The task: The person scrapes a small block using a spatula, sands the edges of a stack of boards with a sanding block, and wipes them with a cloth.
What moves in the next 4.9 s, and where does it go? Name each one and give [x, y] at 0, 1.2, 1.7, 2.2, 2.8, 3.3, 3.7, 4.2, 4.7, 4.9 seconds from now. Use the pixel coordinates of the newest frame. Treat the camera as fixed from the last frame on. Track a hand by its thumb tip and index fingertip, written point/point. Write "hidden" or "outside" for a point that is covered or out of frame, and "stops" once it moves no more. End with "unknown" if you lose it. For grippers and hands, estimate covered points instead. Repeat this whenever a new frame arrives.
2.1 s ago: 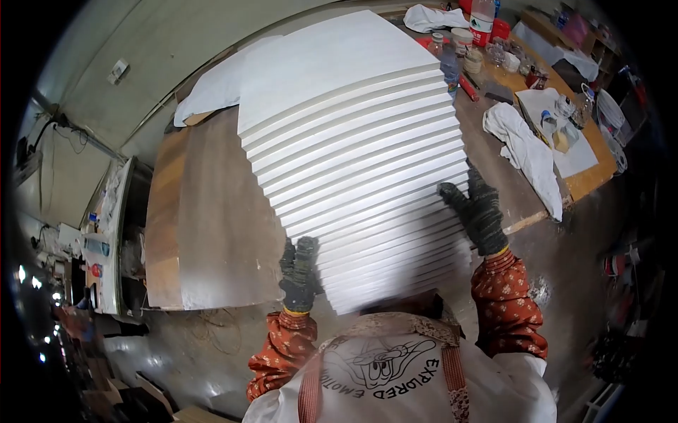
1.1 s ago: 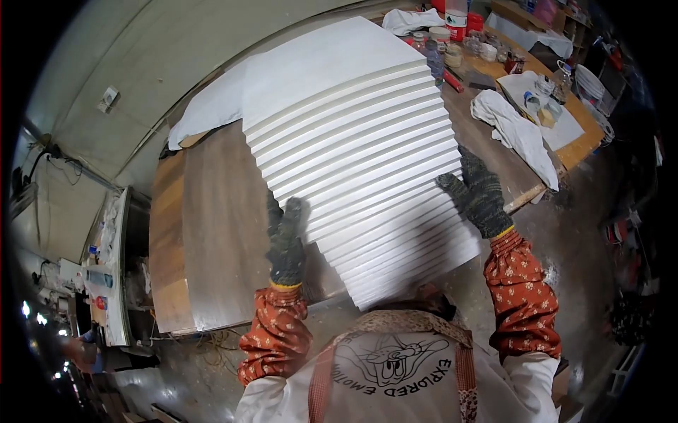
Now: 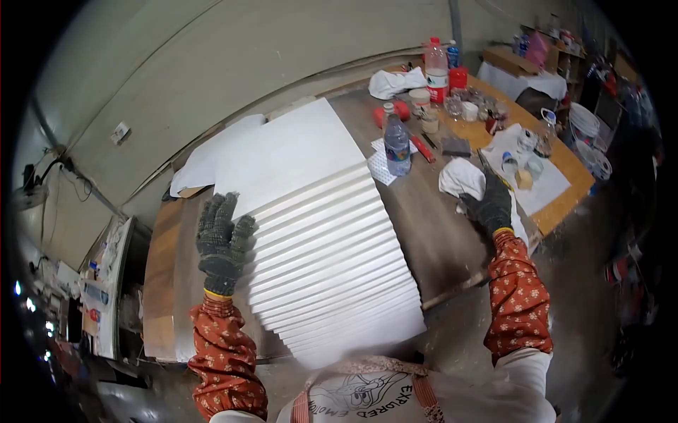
white board with two round holes: [297, 153] [271, 180] [285, 180] [299, 178] [288, 178] [285, 177] [284, 177] [281, 180] [258, 158] [182, 136]
white wiping cloth: [471, 182] [424, 191] [416, 220] [429, 237] [429, 237] [429, 237] [429, 237] [429, 237] [420, 239] [420, 239]
gray sanding block: [456, 146] [456, 146] [456, 146] [456, 146] [444, 148] [430, 143] [398, 184] [443, 176] [473, 194] [473, 194]
left hand: [243, 222]/[233, 201] [238, 251]/[233, 224] [253, 252]/[252, 222] [255, 250]/[258, 217] [300, 234]/[316, 180] [317, 223]/[325, 172] [322, 212]/[329, 175] [320, 214]/[312, 176] [240, 206]/[229, 165] [140, 170]/[132, 156]
right hand: [470, 193]/[487, 168] [423, 152]/[423, 144] [416, 173]/[414, 162] [449, 188]/[450, 173] [453, 162]/[441, 140] [440, 169]/[432, 129] [391, 220]/[401, 165] [425, 198]/[444, 165] [413, 265]/[406, 235] [412, 257]/[408, 236]

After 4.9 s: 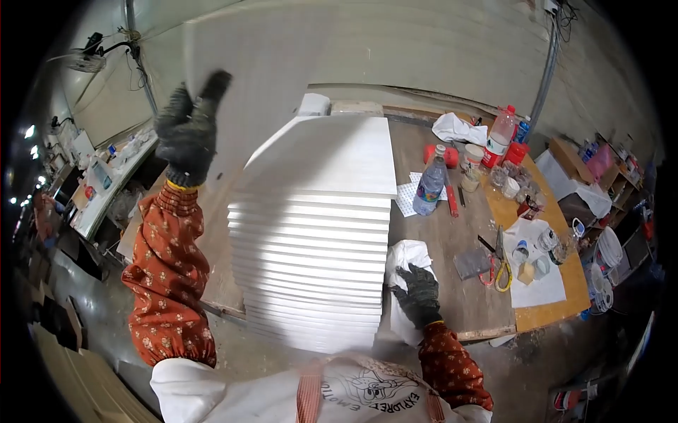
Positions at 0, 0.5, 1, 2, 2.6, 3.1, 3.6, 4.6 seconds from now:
white board with two round holes: [254, 85] [281, 154] [316, 174] [329, 169] [329, 169] [329, 169] [329, 169] [319, 173]
white wiping cloth: [408, 277] [431, 261] [264, 176] [413, 267] stops
small yellow sponge block: [525, 273] [525, 273] [525, 273] [525, 273] [525, 273] [526, 270] [461, 236] [397, 112]
left hand: [206, 94]/[205, 79] [228, 187]/[212, 162] [293, 242]/[285, 213] [321, 271]/[332, 263] [440, 305]/[441, 281] [417, 305]/[425, 292] [338, 248]/[338, 223] [322, 221]/[316, 197]
right hand: [394, 289]/[400, 270] [441, 240]/[447, 235] [293, 194]/[271, 171] [437, 249]/[440, 240] [456, 304]/[452, 293] [517, 273]/[533, 267] [446, 260]/[467, 223] [396, 120]/[398, 108]

